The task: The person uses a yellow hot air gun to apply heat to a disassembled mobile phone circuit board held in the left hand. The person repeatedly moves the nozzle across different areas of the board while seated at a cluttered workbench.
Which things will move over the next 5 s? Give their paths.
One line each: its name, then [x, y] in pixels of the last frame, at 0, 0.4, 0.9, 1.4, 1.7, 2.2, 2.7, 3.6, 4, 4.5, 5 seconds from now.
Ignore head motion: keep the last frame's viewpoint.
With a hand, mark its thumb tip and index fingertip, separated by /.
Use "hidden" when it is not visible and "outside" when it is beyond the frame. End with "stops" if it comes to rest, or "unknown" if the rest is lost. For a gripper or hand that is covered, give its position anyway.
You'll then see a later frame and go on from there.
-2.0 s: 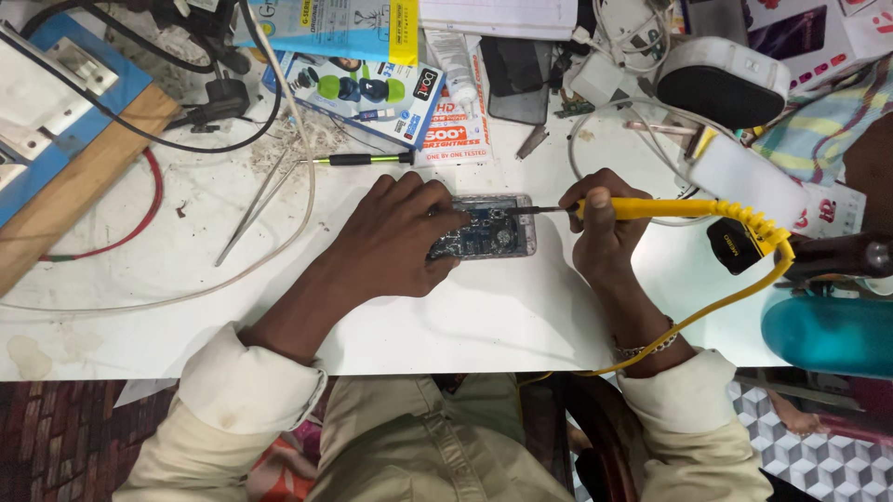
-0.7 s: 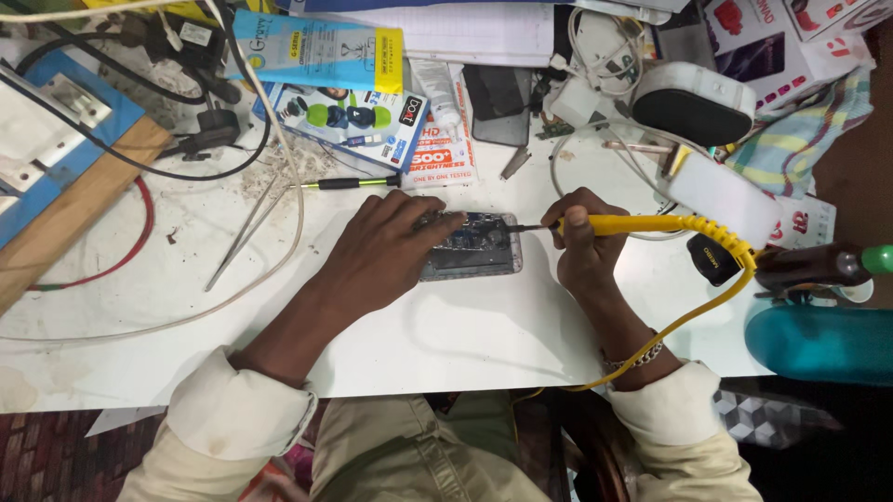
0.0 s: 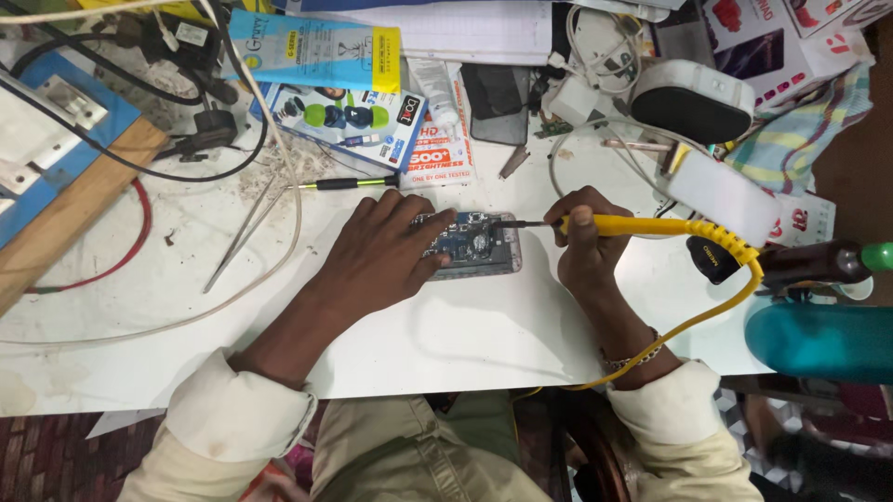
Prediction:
left hand: [442, 264]/[450, 215] [442, 266]/[449, 219] [442, 276]/[447, 220] [443, 283]/[451, 225] [445, 279]/[451, 227] [445, 283]/[449, 236] [446, 278]/[448, 240] [445, 278]/[447, 232] [445, 278]/[446, 228] stops

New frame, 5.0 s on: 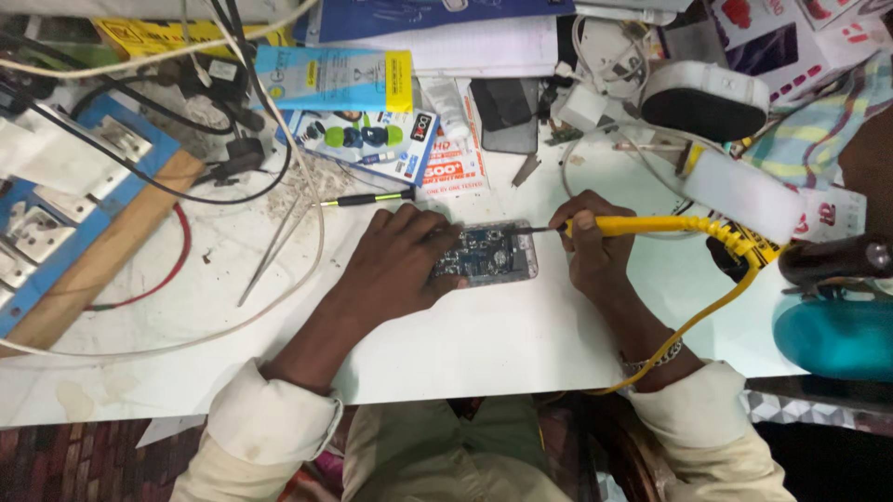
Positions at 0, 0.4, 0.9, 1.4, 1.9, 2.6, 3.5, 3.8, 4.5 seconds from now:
yellow soldering iron: [615, 226] [616, 223] [620, 223] [621, 225] [628, 227] [636, 226] [651, 207] [655, 197] [632, 219]
right hand: [584, 211]/[558, 230] [585, 209]/[560, 231] [591, 209]/[562, 228] [593, 210]/[564, 229] [602, 211]/[567, 226] [616, 214]/[578, 223] [633, 188]/[599, 211] [640, 176]/[601, 204] [606, 200]/[579, 220]

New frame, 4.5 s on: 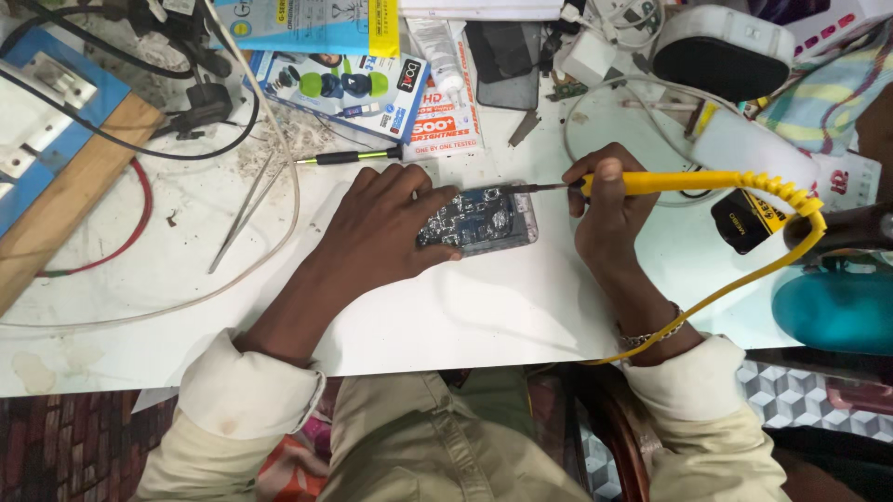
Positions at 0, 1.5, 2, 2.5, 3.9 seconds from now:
yellow soldering iron: [640, 183] [623, 179] stops
right hand: [614, 161]/[582, 183] [585, 154]/[564, 174] [587, 151]/[564, 171] [600, 152]/[573, 169] [597, 147]/[569, 170]

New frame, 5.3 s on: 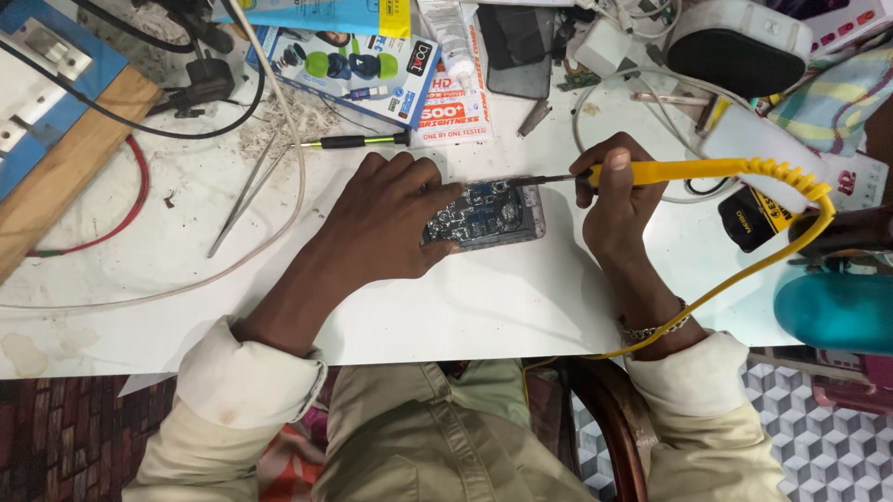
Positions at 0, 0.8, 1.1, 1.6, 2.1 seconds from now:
right hand: [623, 148]/[587, 174] [626, 139]/[612, 149] [627, 144]/[609, 169] stops

